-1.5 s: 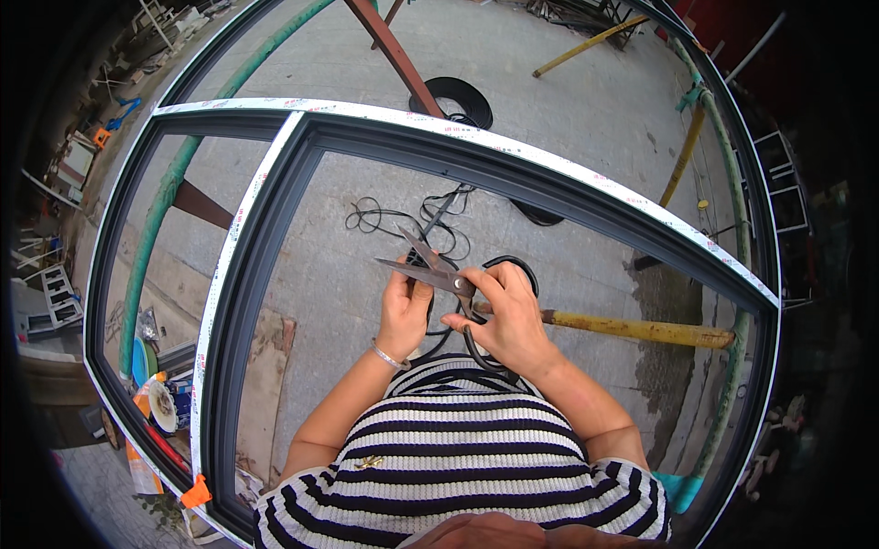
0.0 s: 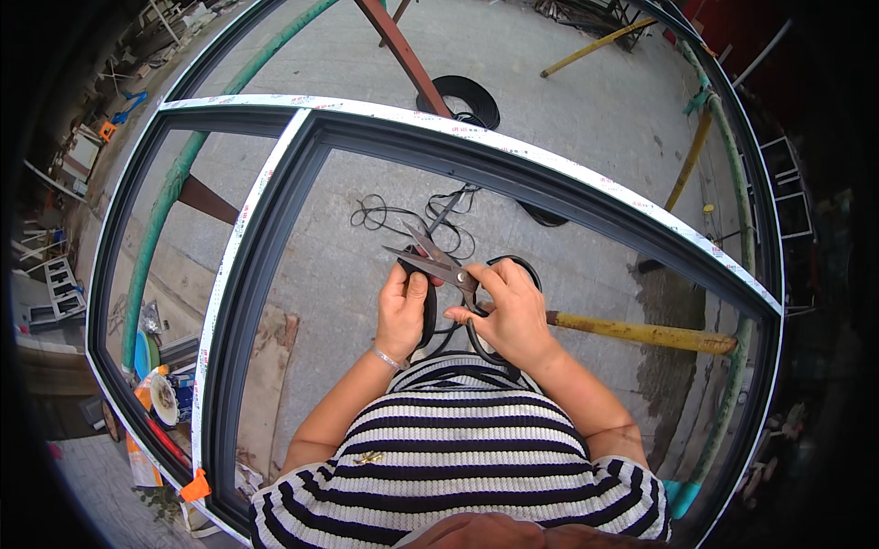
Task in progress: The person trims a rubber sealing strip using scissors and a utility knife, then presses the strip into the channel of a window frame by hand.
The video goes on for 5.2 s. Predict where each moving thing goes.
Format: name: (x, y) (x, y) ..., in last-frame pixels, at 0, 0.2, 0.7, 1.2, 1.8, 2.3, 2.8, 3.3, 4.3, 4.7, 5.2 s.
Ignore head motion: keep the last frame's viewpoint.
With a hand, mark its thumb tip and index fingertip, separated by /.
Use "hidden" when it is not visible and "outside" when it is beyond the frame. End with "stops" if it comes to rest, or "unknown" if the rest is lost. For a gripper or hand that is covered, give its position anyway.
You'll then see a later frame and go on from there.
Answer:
black-handled metal scissors: (466, 280) (460, 284) (457, 287) (471, 275) (458, 284) (471, 246) (288, 99) (264, 99) stops
black rubber sealing strip: (415, 264) (417, 266) (416, 268) (408, 264) (414, 265) (392, 265) (341, 297) (328, 313) (326, 307) (326, 315) (357, 288)
left hand: (420, 274)/(429, 254) (420, 272)/(429, 251) (425, 276)/(430, 255) (416, 270)/(425, 251) (421, 273)/(427, 252) (395, 270)/(406, 253) (339, 302)/(349, 286) (325, 317)/(335, 302) (325, 312)/(337, 298) (318, 316)/(331, 301) (347, 284)/(358, 279)
right hand: (453, 312)/(471, 269) (445, 318)/(464, 272) (447, 315)/(463, 278) (455, 308)/(476, 268) (447, 316)/(464, 276) (469, 282)/(479, 246) (298, 118)/(303, 92) (273, 110)/(280, 90) (283, 111)/(286, 89) (295, 81)/(303, 42) (543, 273)/(548, 260)

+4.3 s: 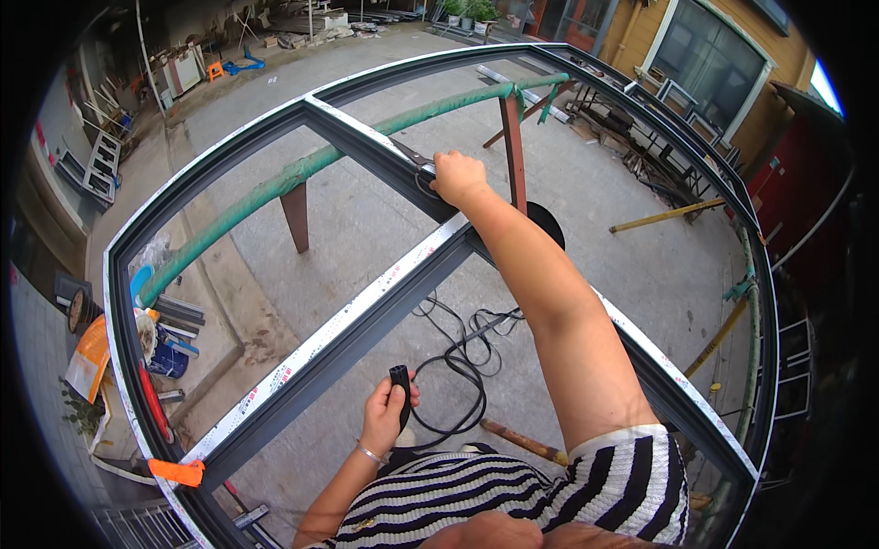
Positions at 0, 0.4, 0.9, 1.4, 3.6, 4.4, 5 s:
black rubber sealing strip: (401, 382) (400, 389) (442, 380) (490, 378) (393, 305) stops
left hand: (401, 387)/(412, 378) (395, 387)/(407, 378) (439, 373)/(444, 372) (484, 384)/(484, 370) (350, 386)/(347, 358) (346, 389)/(341, 365) (343, 382)/(339, 361)
right hand: (430, 189)/(441, 169) (496, 191)/(516, 161) (584, 417)/(591, 407) (470, 403)/(473, 385) (431, 267)/(431, 288) (427, 267)/(427, 296) (433, 270)/(424, 293)

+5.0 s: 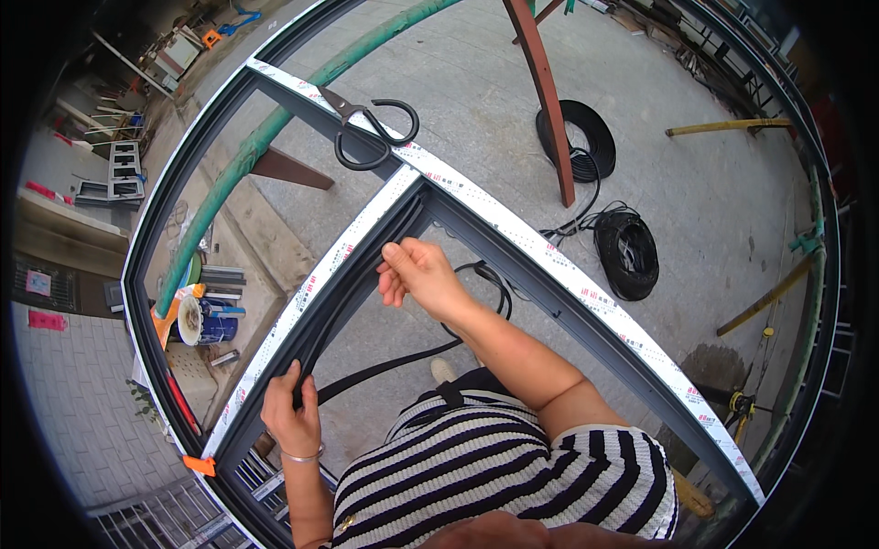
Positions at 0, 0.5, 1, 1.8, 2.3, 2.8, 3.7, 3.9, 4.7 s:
black rubber sealing strip: (341, 302) (338, 300) (338, 299) (349, 283) (378, 238) (384, 229) (395, 215) (396, 214) (363, 312)
left hand: (305, 381)/(295, 364) (305, 374)/(296, 356) (308, 370)/(295, 357) (337, 330)/(316, 307) (381, 247)/(360, 206) (385, 235)/(368, 195) (399, 222)/(377, 190) (400, 224)/(376, 190) (355, 373)/(347, 361)
right hand: (387, 245)/(384, 271) (386, 241)/(383, 269) (385, 239)/(384, 266) (393, 228)/(390, 254) (386, 226)/(391, 255) (403, 257)/(404, 220) (408, 251)/(414, 205) (410, 248)/(415, 203) (377, 275)/(387, 291)

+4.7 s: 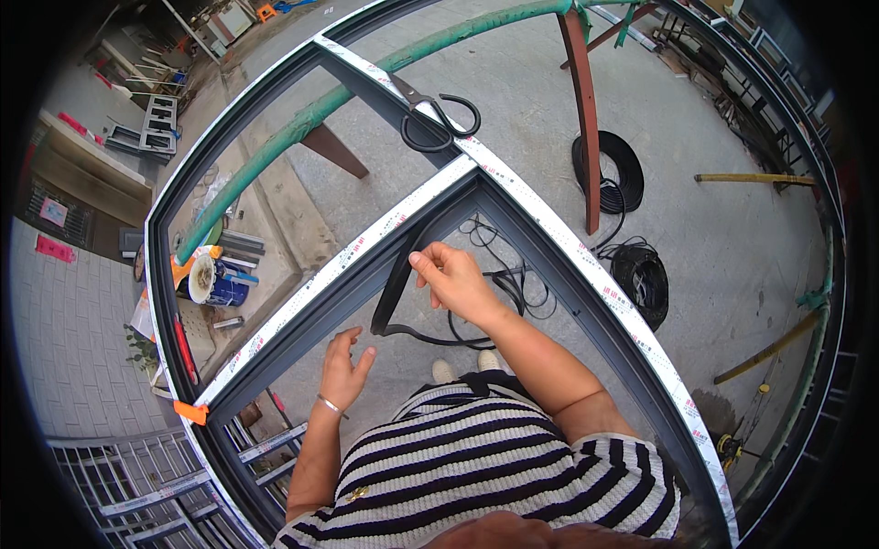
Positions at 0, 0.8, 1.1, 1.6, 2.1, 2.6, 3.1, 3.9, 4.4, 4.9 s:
black rubber sealing strip: (394, 285) (357, 299) (353, 297) (346, 304) (342, 300) (353, 289) (361, 279) (368, 274) (373, 264) (386, 253)
left hand: (369, 348)/(364, 335) (339, 344)/(324, 337) (329, 337)/(315, 331) (332, 328)/(317, 324) (329, 318)/(309, 309) (341, 311)/(317, 299) (344, 305)/(333, 310) (358, 290)/(337, 263) (365, 282)/(343, 252) (380, 269)/(355, 237)
right hand: (414, 252)/(419, 271) (404, 249)/(405, 267) (405, 249)/(405, 266) (382, 266)/(383, 286) (381, 289)/(390, 279) (375, 286)/(387, 267) (395, 249)/(391, 271) (393, 277)/(408, 268) (393, 262)/(374, 217) (407, 252)/(380, 213)

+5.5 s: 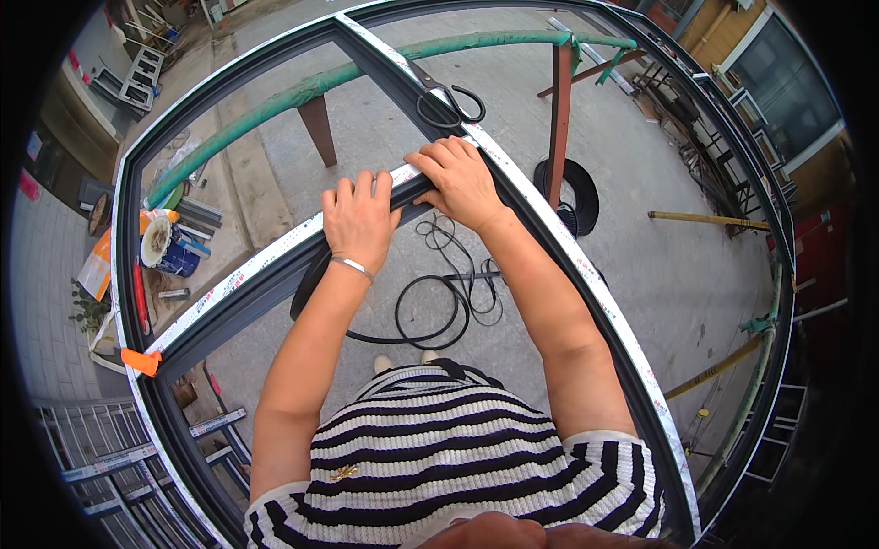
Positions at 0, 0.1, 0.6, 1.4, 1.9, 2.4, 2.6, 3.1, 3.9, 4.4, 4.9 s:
black rubber sealing strip: (405, 198) (412, 194) (426, 181) (313, 289) (263, 326) (254, 307) (254, 306) (252, 309) (241, 307) stops
left hand: (399, 211)/(390, 176) (402, 205)/(394, 170) (420, 195)/(411, 161) (301, 343)/(289, 330) (259, 354)/(244, 352) (249, 336)/(234, 334) (243, 339)/(227, 338) (242, 332)/(226, 326) (242, 324)/(229, 326) (236, 322)/(226, 329) (246, 315)/(221, 295)
right hand: (420, 197)/(412, 160) (419, 197)/(411, 162) (443, 182)/(434, 152) (362, 292)/(373, 289) (290, 303)/(294, 314) (297, 269)/(297, 290) (298, 270)/(296, 289) (299, 277)/(296, 289) (289, 293)/(261, 260) (277, 300)/(258, 255) (261, 307)/(251, 260)

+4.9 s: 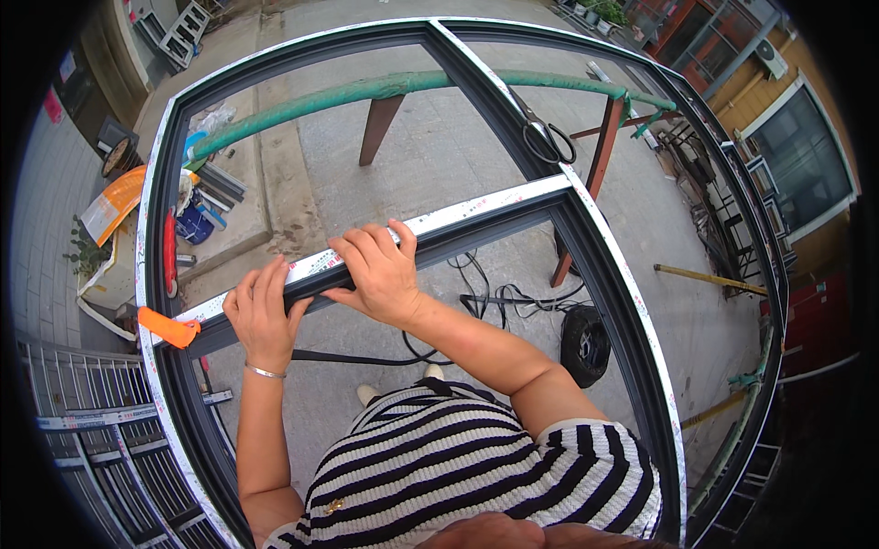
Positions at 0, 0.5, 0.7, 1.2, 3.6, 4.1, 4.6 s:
black rubber sealing strip: (313, 288) (326, 280) (337, 275) (357, 267) (283, 315) (281, 315) (276, 323)
left hand: (307, 298)/(287, 270) (311, 295)/(294, 256) (323, 290)/(308, 251) (340, 284)/(322, 243) (273, 315)/(249, 283) (269, 316)/(265, 313) (260, 329)/(259, 324)
right hand: (329, 292)/(336, 240) (356, 281)/(353, 234) (356, 278)/(354, 232) (395, 262)/(392, 220) unknown

